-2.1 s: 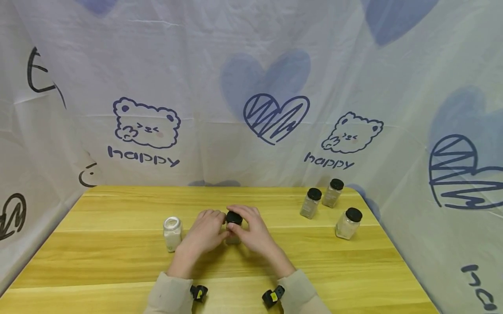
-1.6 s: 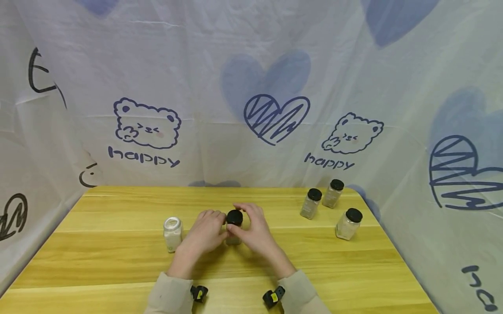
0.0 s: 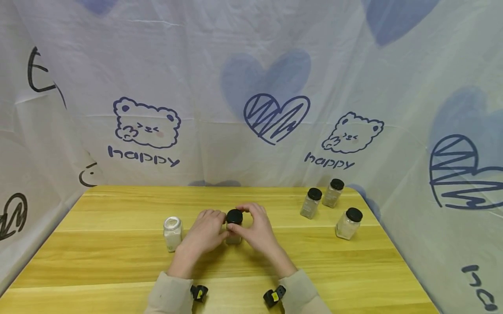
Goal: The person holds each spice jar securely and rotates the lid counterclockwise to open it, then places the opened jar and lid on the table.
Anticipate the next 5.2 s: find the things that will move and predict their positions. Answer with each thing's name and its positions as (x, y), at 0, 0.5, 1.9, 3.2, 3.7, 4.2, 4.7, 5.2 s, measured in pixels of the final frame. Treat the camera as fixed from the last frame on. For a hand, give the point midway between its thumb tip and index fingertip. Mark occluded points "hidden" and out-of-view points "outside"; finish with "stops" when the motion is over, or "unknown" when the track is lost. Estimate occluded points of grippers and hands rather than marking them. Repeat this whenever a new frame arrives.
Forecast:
black jar lid: (234, 216) (234, 216) (242, 213) (240, 259) (235, 265) (232, 269) stops
left hand: (228, 225) (228, 226) (230, 224) (230, 224) (230, 224) (230, 224) (230, 223) (238, 206)
right hand: (232, 213) (231, 212) (236, 208) (237, 255) (232, 259) (231, 264) (234, 259) (256, 231)

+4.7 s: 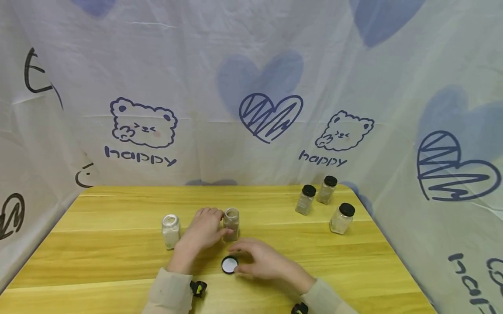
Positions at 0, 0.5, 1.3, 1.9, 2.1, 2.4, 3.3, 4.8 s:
glass jar of grayish spice: (305, 201) (305, 201) (305, 201) (304, 201) (304, 201) (304, 201) (293, 211) (275, 226)
black jar lid: (309, 190) (309, 190) (309, 190) (309, 190) (309, 190) (308, 190) (296, 199) (276, 213)
left hand: (227, 221) (235, 203) (277, 197) (294, 199) (298, 198) (299, 197) (288, 204) (270, 218)
right hand: (231, 255) (253, 227) (305, 192) (307, 184) (306, 185) (305, 187) (293, 196) (274, 207)

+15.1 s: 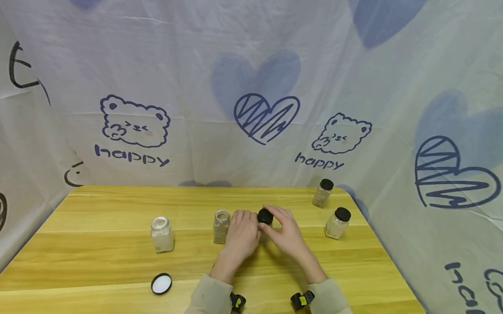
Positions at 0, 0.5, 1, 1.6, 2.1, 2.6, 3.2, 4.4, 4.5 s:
black jar lid: (266, 216) (265, 216) (265, 216) (266, 216) (267, 215) (269, 212) (277, 209) (272, 250) (272, 253)
right hand: (260, 211) (261, 212) (262, 212) (260, 211) (261, 211) (264, 208) (270, 205) (270, 245) (269, 249)

